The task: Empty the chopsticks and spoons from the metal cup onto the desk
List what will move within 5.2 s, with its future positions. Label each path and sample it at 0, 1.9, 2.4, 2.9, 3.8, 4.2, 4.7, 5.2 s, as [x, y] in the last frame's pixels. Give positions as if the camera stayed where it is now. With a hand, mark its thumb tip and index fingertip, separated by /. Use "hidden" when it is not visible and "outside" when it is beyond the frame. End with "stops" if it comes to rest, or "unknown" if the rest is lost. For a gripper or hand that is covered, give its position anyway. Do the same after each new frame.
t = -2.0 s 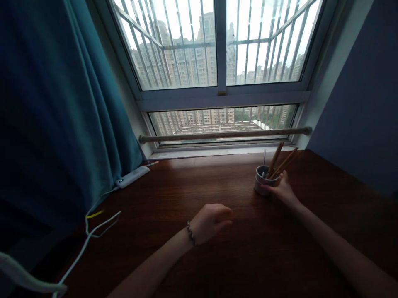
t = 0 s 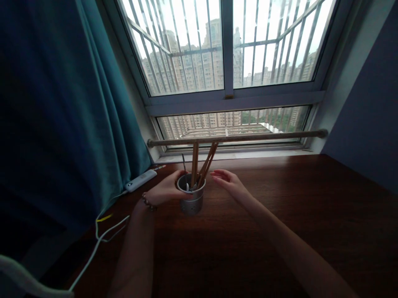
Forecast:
metal cup: [192, 195] [146, 188] [148, 193] [156, 194] [163, 187] [155, 189] stops
bunch of wooden chopsticks: [200, 168] hidden [173, 209] stops
bunch of metal and white spoons: [186, 176] [140, 173] [147, 178] [166, 179] [173, 179] [192, 172] [189, 203] [186, 203]
left hand: [194, 195]/[193, 176] [152, 182]/[140, 173] [157, 187]/[146, 179] [166, 193]/[159, 178] [172, 193]/[172, 177] [163, 187]/[149, 178] unknown

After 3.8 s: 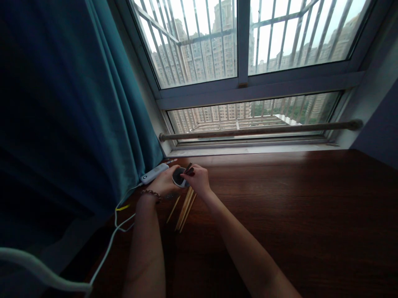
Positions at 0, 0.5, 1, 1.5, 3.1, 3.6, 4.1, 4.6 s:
metal cup: [176, 182] [168, 183] [169, 184] stops
bunch of metal and white spoons: [185, 174] [205, 167] [201, 198] stops
left hand: [185, 187]/[184, 171] [176, 180]/[162, 171] unknown
right hand: [181, 175]/[185, 175] [208, 159]/[209, 160] [202, 188]/[206, 187] [198, 185]/[204, 185] unknown

